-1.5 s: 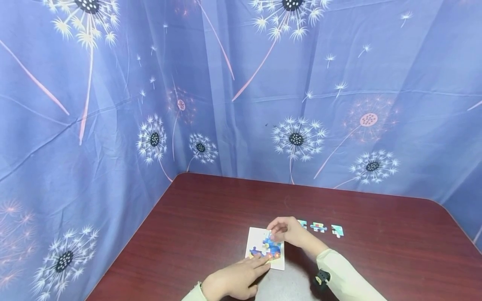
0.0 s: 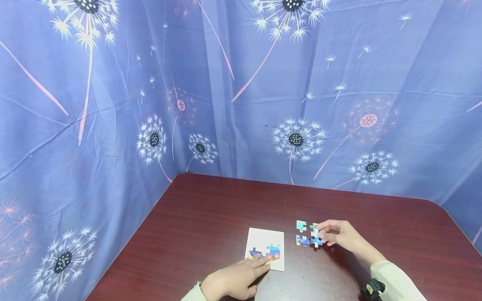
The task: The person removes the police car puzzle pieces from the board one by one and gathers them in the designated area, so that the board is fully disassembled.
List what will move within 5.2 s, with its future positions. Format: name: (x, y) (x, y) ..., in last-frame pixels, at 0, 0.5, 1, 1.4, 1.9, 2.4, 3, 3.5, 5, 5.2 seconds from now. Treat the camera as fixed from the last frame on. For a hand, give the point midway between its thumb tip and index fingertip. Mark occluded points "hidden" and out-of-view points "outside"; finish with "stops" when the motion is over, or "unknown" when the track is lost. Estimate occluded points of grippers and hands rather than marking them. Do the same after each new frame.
right hand: (320, 231) (323, 237) (322, 237) (322, 238) (321, 232) (302, 227) (279, 237) (277, 246) stops

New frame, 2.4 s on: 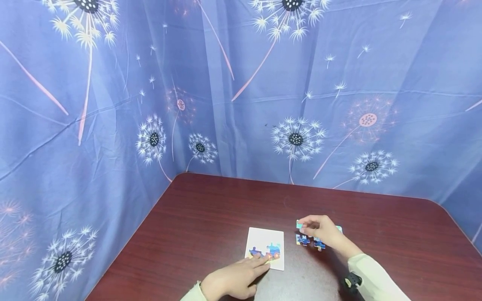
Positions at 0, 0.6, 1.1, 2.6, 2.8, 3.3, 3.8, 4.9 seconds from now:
light blue edge puzzle piece: (274, 248) (274, 248) (274, 248) (273, 247) (273, 247) (277, 242) (290, 238) (330, 240)
right hand: (301, 227) (279, 237) (277, 245) (277, 243) (277, 243) (281, 237) (294, 232) (334, 236)

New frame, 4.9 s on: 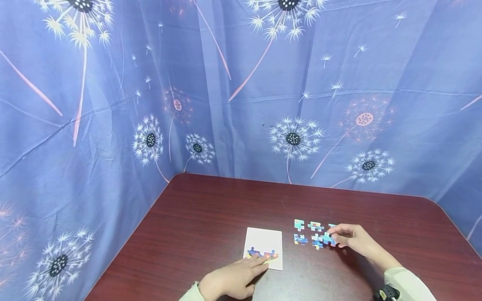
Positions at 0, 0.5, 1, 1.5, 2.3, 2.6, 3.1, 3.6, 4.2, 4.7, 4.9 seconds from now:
right hand: (332, 235) (338, 240) (338, 241) (338, 241) (338, 237) (337, 230) (322, 220) (296, 220) (266, 232) (257, 245) (258, 247)

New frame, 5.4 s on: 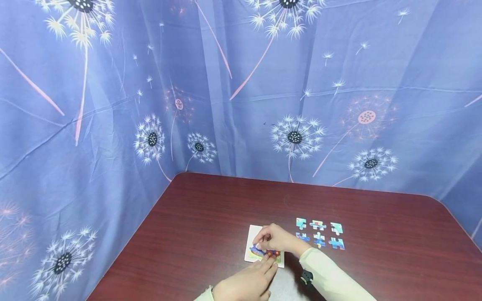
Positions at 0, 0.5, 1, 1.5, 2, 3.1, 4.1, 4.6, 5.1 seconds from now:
dark blue and yellow corner puzzle piece: (255, 251) (255, 250) (254, 250) (255, 246) (264, 238) (297, 240) (303, 253) stops
right hand: (259, 246) (258, 246) (257, 247) (259, 241) (267, 233) (301, 233) (307, 247) stops

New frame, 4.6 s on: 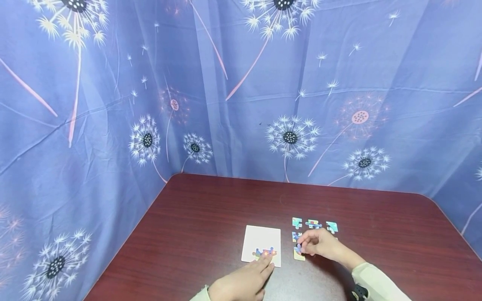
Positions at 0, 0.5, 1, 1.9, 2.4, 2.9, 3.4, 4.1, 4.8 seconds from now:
left hand: (271, 279) (271, 279) (271, 278) (278, 282) stops
right hand: (302, 247) (302, 247) (303, 244) (279, 233) (263, 240) (261, 249) (262, 250) (262, 251) (265, 244)

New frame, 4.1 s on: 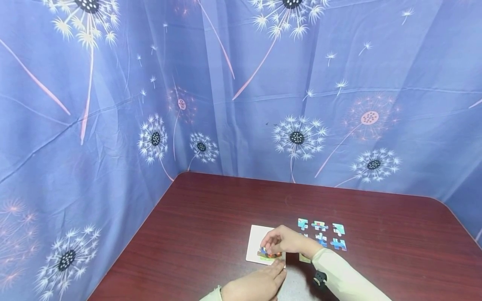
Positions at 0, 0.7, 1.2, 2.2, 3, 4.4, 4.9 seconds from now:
blue, red and yellow edge puzzle piece: (265, 253) (267, 249) (276, 245) (309, 243) (322, 257) stops
right hand: (267, 251) (270, 244) (279, 239) (314, 240) (325, 253) (320, 249) (309, 245)

